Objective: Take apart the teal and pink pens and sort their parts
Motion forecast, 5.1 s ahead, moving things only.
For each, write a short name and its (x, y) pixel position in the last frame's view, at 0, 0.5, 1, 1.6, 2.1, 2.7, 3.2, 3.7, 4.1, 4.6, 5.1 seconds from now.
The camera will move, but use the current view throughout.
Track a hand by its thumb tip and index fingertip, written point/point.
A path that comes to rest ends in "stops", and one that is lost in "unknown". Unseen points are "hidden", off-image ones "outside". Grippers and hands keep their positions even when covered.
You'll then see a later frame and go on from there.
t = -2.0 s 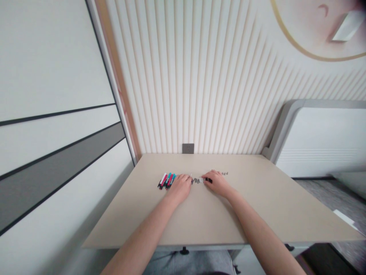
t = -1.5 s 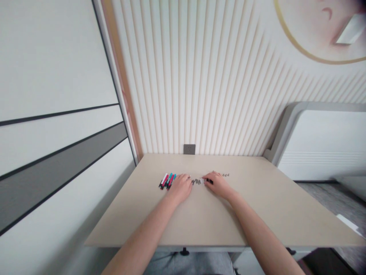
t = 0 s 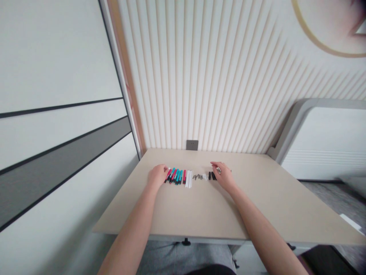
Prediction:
white pen barrel with black clip: (168, 170) (166, 170) (168, 163) (185, 170) (185, 169) (190, 172) (192, 174) (192, 174) (193, 174) (190, 172) (189, 173)
left hand: (169, 169)/(168, 171) (168, 169)/(166, 172) (167, 164)/(168, 164) (183, 170)/(189, 167) (183, 170)/(185, 169) (187, 173)/(188, 172) (189, 175)/(192, 173) (191, 175)/(193, 174) (194, 177)/(193, 176) (188, 174)/(189, 173) (188, 175)/(190, 174)
right hand: (214, 168)/(210, 164) (213, 169)/(209, 168) (213, 171)/(209, 170) (207, 175)/(203, 174) (209, 175)/(207, 175) (208, 173)/(206, 173) (201, 176)/(199, 175) (200, 174)/(197, 176) (198, 176)/(196, 171) (194, 186)/(191, 187) (192, 193)/(189, 195)

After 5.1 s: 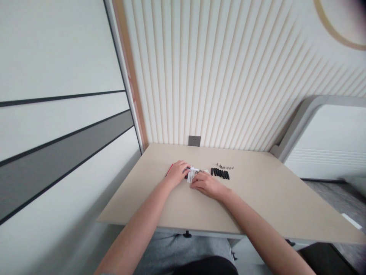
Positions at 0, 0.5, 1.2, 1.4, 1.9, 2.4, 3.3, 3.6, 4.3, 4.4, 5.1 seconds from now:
white pen barrel with black clip: (192, 168) (192, 168) (191, 163) (186, 156) (192, 167) (194, 171) (193, 170) (193, 169) (190, 166) stops
thin white ink refill: hidden hidden (192, 181) (195, 177) (203, 167) (202, 172) (202, 169) (202, 169) (201, 167) (202, 165) (202, 168)
left hand: (190, 170)/(192, 169) (190, 169)/(191, 168) (192, 166)/(191, 165) (187, 160)/(188, 160) (190, 169)/(191, 169) (193, 172)/(193, 171) (193, 173)/(192, 171) (193, 171)/(192, 170) (188, 168)/(189, 167) stops
right hand: (194, 188)/(191, 190) (194, 187)/(190, 188) (195, 183)/(191, 184) (200, 178)/(196, 178) (209, 168)/(203, 166) (204, 173)/(197, 167) (208, 169)/(205, 171) (206, 170)/(204, 171) (215, 165)/(211, 164) (219, 163)/(216, 162) (217, 166)/(215, 165)

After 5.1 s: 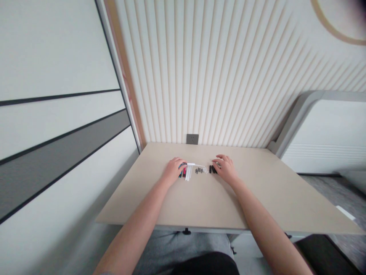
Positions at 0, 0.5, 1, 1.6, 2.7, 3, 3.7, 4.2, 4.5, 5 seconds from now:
black pen grip: hidden hidden hidden hidden hidden (212, 167) (209, 161) (208, 160) (208, 161) (205, 162)
right hand: (215, 163)/(213, 162) (203, 172)/(201, 170) (211, 163)/(207, 163) (209, 166)/(205, 165) (212, 167)/(209, 164) (210, 169)/(208, 165) (212, 159)/(211, 158) (212, 159)/(212, 158) (211, 159)/(211, 159) (208, 162)/(209, 160)

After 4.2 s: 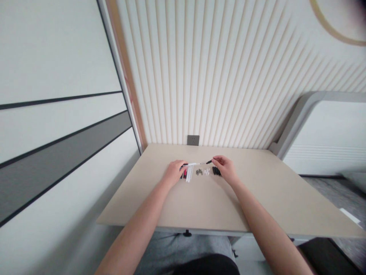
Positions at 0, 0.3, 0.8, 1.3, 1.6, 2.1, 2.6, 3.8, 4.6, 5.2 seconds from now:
black pen grip: (209, 162) (208, 163) (206, 163) (204, 166) (203, 169) (204, 166) (205, 166) (205, 164) stops
right hand: (212, 161)/(213, 160) (211, 161)/(212, 161) (209, 163)/(209, 162) (207, 165)/(205, 167) (205, 167)/(205, 176) (206, 169)/(204, 167) (209, 165)/(206, 171) (207, 168)/(207, 163) (216, 165)/(214, 165) (222, 164)/(222, 163)

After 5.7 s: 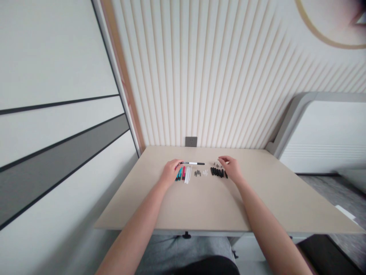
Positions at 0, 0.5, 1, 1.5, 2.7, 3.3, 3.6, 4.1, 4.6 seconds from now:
silver pen tip: (219, 159) (208, 162) (208, 163) (207, 164) (209, 166) (208, 166) (208, 165) (209, 166) hidden
right hand: (219, 160)/(218, 160) (211, 164)/(209, 163) (211, 164)/(209, 162) (209, 165)/(208, 163) (209, 164)/(210, 175) (209, 166)/(209, 172) (209, 165)/(207, 170) (209, 167)/(209, 174) (206, 169)/(205, 169)

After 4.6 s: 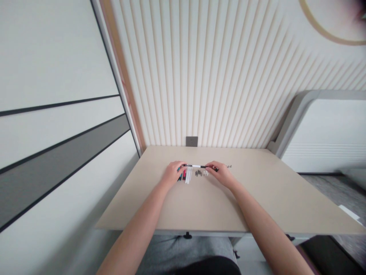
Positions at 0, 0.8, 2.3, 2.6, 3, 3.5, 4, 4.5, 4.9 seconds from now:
white pen barrel with black clip: (195, 166) (195, 165) (197, 165) (198, 164) (195, 164) (193, 164) (231, 142) (254, 152) (252, 150)
black pen grip: (204, 167) (205, 165) (207, 166) (207, 165) (205, 166) (203, 167) (237, 149) (259, 157) (257, 155)
right hand: (207, 168)/(205, 168) (207, 168)/(205, 168) (208, 167)/(206, 167) (209, 166)/(207, 165) (206, 168)/(206, 168) (207, 168)/(203, 167) (237, 151)/(237, 152) (259, 158)/(260, 160) (258, 156)/(259, 158)

